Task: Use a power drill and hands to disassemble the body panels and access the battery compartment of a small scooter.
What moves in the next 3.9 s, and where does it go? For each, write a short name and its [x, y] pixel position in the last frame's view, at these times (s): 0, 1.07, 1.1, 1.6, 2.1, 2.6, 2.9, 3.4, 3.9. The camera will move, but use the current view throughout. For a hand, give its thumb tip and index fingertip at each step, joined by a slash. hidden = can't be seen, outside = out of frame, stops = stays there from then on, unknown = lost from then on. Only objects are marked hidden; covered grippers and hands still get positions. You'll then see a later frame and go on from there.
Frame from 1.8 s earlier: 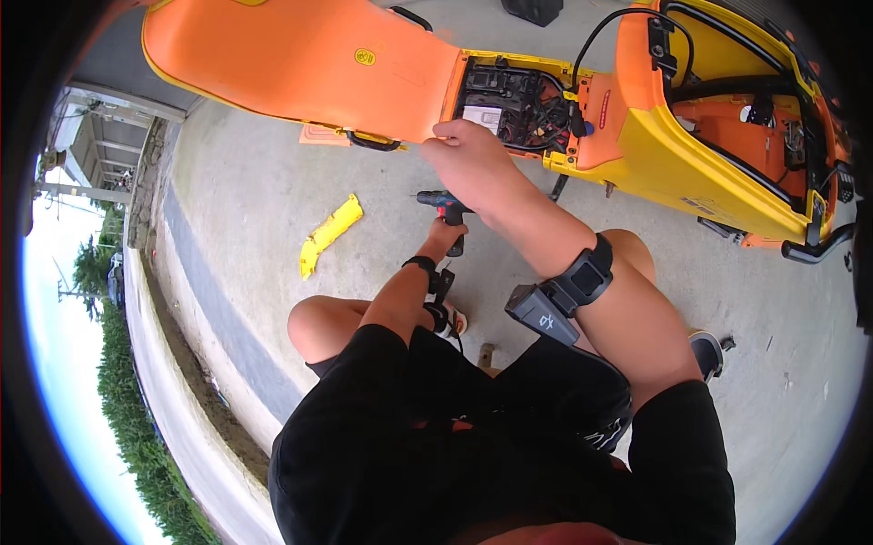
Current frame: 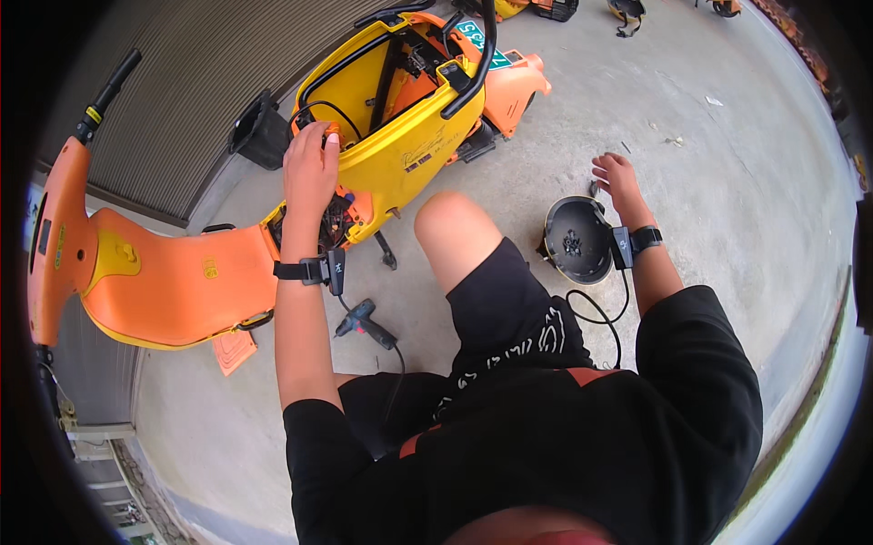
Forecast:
yellow helmet shell with black interior: [577, 240] [633, 193] stops
left hand: [331, 138]/[325, 125] [338, 143]/[343, 153] [337, 143]/[343, 153] [343, 139]/[346, 149] [352, 135]/[349, 139] [355, 140]/[355, 150] [365, 155]/[366, 166] [370, 174]/[364, 155] [370, 189]/[374, 188]
right hand: [600, 156]/[600, 153] [634, 227]/[628, 226] [636, 227]/[629, 224] [633, 228]/[631, 228] [566, 300]/[559, 308] [523, 215]/[528, 205] [526, 220]/[532, 210] [539, 237]/[546, 225] [552, 250]/[557, 238]

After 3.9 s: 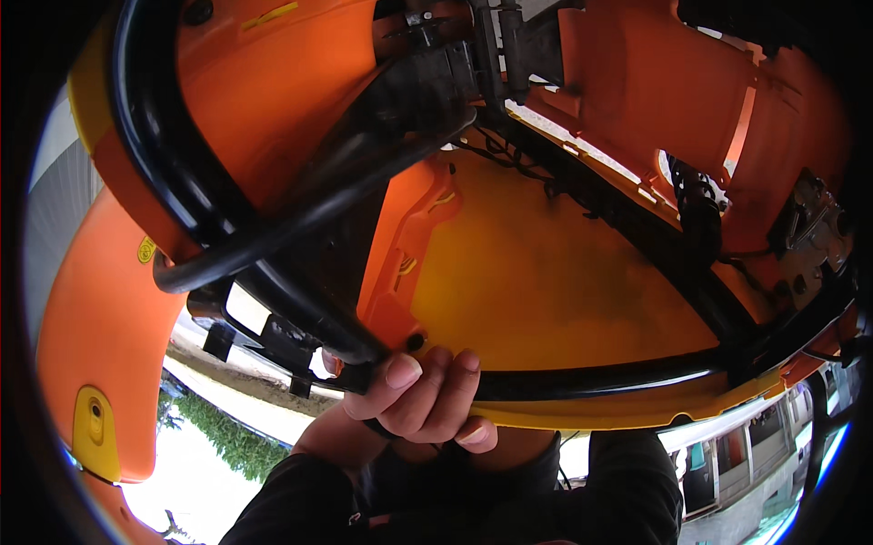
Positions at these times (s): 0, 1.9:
left hand: [469, 427]/[468, 360] [465, 346]/[462, 310]
right hand: [609, 253]/[624, 239] [594, 382]/[592, 377]

